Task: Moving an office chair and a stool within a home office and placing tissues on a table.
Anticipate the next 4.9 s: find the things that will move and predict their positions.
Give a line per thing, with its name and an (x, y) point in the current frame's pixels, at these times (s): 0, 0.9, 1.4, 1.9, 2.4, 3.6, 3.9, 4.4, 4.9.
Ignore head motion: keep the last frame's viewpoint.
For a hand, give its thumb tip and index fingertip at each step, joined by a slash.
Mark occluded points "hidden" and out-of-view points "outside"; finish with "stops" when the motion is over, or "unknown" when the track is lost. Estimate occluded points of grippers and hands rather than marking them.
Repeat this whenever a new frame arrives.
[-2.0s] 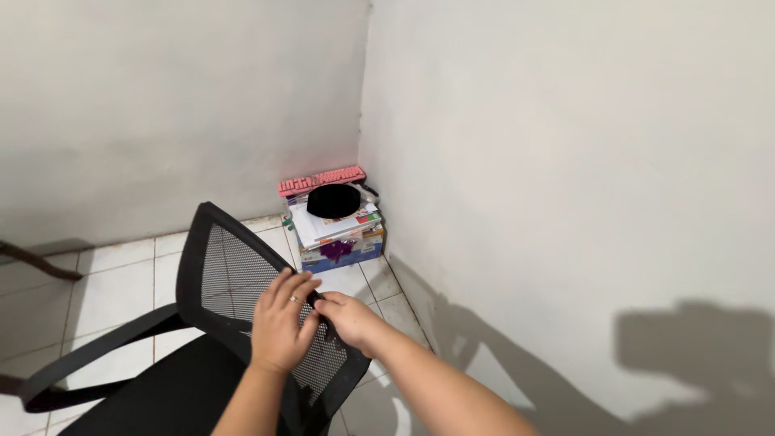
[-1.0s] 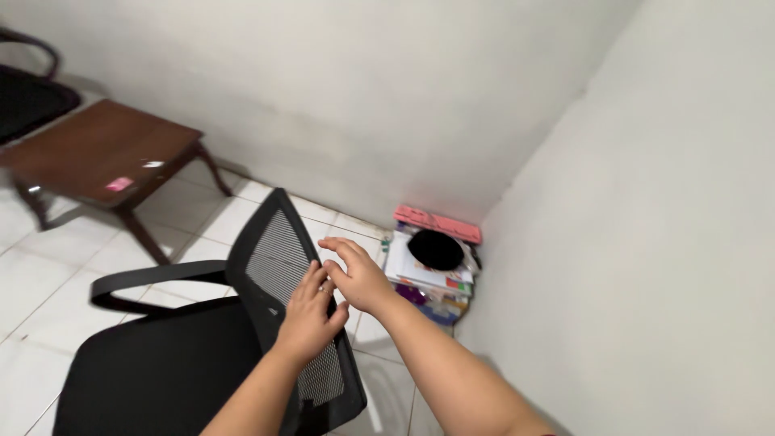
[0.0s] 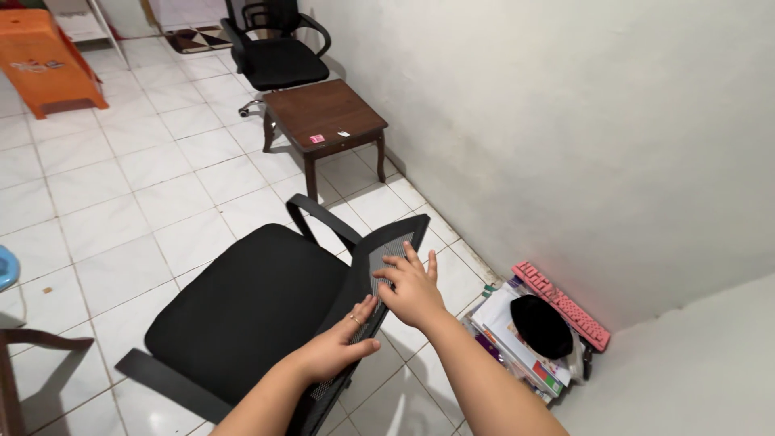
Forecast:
black mesh-back office chair: (285, 321) (224, 344) (232, 326) (184, 303) (164, 282) (242, 240) (277, 219) (333, 191) (364, 170)
left hand: (378, 346)/(374, 299) (230, 410)/(244, 371) (220, 383)/(224, 361) (150, 364)/(157, 342) (122, 337)/(138, 316) (207, 277)/(222, 260) (249, 245)/(256, 234) (307, 205)/(311, 200) (339, 181)/(341, 177)
right hand: (382, 286)/(376, 279) (263, 388)/(297, 359) (293, 363)/(303, 337) (261, 333)/(257, 313) (241, 321)/(239, 306) (298, 302)/(296, 286) (331, 273)/(328, 259) (372, 228)/(369, 217) (403, 200)/(398, 188)

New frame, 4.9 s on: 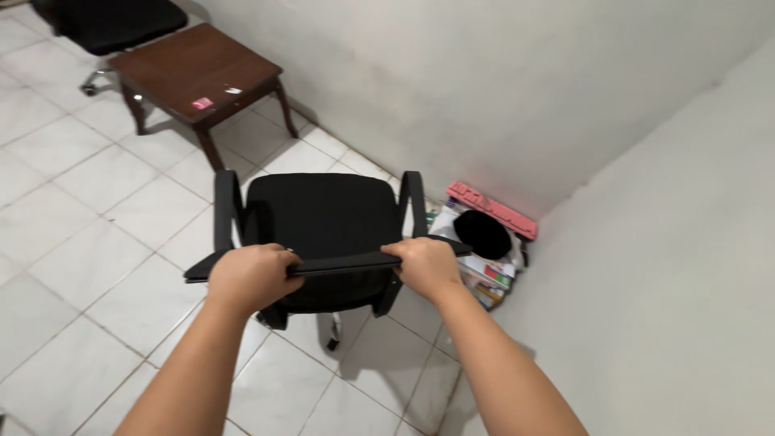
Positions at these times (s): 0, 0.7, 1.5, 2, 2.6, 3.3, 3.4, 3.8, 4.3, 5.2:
black mesh-back office chair: (325, 242) (327, 182) (333, 110) (346, 94) (339, 96) (314, 88) (309, 86) (294, 77) (279, 67) (269, 63)
left hand: (297, 279)/(294, 267) (316, 214)/(310, 204) (327, 134)/(320, 128) (343, 116)/(335, 112) (340, 114)/(332, 111) (327, 104)/(317, 103) (326, 102)/(315, 104) (320, 99)/(309, 98) (305, 94)/(295, 89) (285, 79)/(277, 75)
right hand: (397, 265)/(384, 249) (396, 199)/(385, 188) (388, 119)/(378, 109) (391, 97)/(382, 88) (383, 92)/(377, 86) (363, 81)/(358, 76) (362, 79)/(355, 73) (353, 72)/(345, 66) (335, 66)/(328, 61) (316, 56)/(311, 52)

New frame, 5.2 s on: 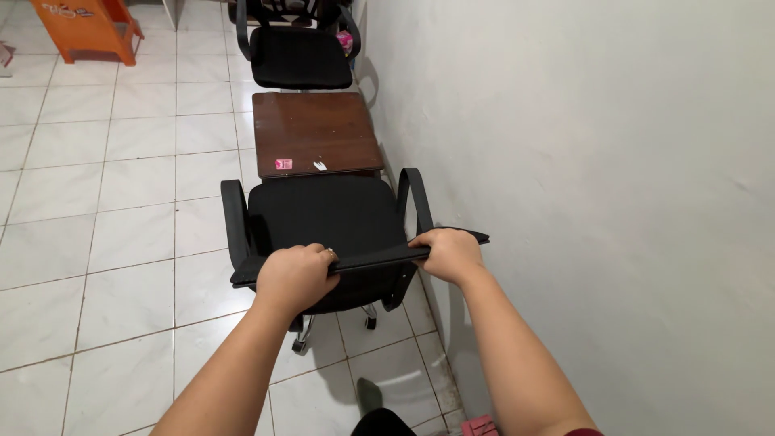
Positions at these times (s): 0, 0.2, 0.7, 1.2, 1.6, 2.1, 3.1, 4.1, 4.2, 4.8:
black mesh-back office chair: (332, 242) (336, 246) (347, 249) (351, 252) (355, 254) (357, 252) (342, 246) stops
right hand: (414, 257)/(413, 246) (409, 264)/(415, 249) (419, 240)/(427, 244) (417, 251)/(424, 243) (439, 261)/(428, 252) (445, 268)/(433, 259) (447, 255)/(429, 248) (435, 253)/(423, 247) stops

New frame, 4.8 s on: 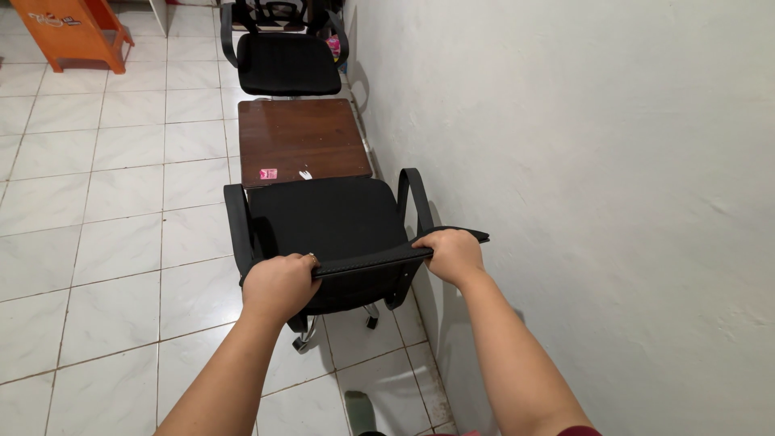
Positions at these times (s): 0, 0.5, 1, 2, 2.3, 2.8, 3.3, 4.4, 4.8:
black mesh-back office chair: (329, 246) (327, 245) (331, 247) (324, 243) (322, 241) (321, 245) (316, 261) (336, 234) (336, 234)
left hand: (314, 278)/(311, 271) (311, 280)/(308, 271) (312, 280)/(310, 272) (304, 286)/(306, 273) (306, 285)/(303, 276) (306, 286)/(307, 274) (314, 294)/(304, 277) (120, 409)/(74, 376) outside
right hand: (427, 253)/(416, 245) (423, 254)/(412, 247) (422, 256)/(414, 247) (419, 253)/(409, 247) (420, 250)/(410, 246) (417, 253)/(407, 246) (407, 261)/(404, 249) (297, 298)/(298, 260) (100, 343)/(120, 289)

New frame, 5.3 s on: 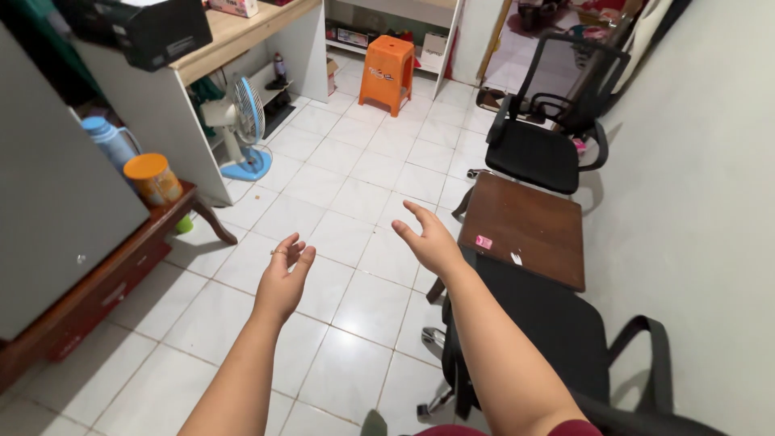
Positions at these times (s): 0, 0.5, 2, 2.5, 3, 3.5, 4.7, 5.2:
left hand: (312, 249)/(297, 236) (347, 173)/(338, 175) (411, 52)/(408, 59) (460, 40)/(458, 50) (499, 53)/(501, 62) (519, 71)/(524, 82) (521, 78)/(528, 90) (521, 78)/(528, 89)
right hand: (393, 223)/(405, 202) (408, 165)/(418, 157) (457, 68)/(472, 71) (501, 61)/(515, 66) (528, 74)/(545, 81) (525, 89)/(540, 101) (507, 98)/(517, 110) (506, 99)/(516, 111)

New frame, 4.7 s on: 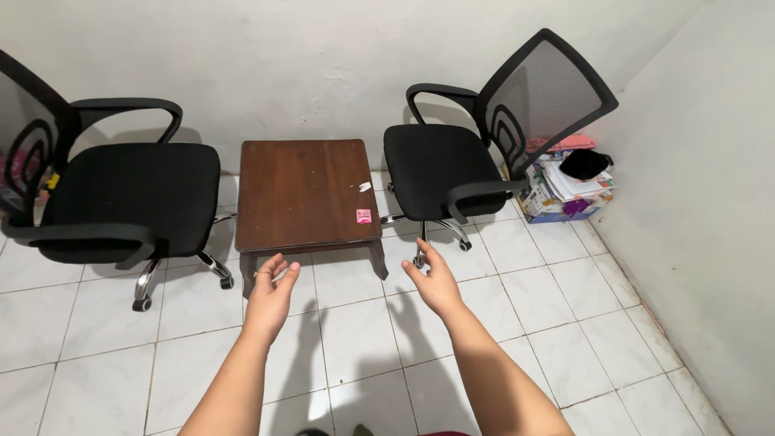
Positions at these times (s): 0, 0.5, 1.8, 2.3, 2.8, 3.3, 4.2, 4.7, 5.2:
left hand: (295, 266)/(279, 256) (299, 264)/(282, 254) (356, 265)/(344, 253) (464, 261)/(455, 245) outside outside unknown
right hand: (403, 263)/(419, 238) (406, 263)/(423, 238) (468, 284)/(488, 262) (576, 361)/(611, 356) outside unknown

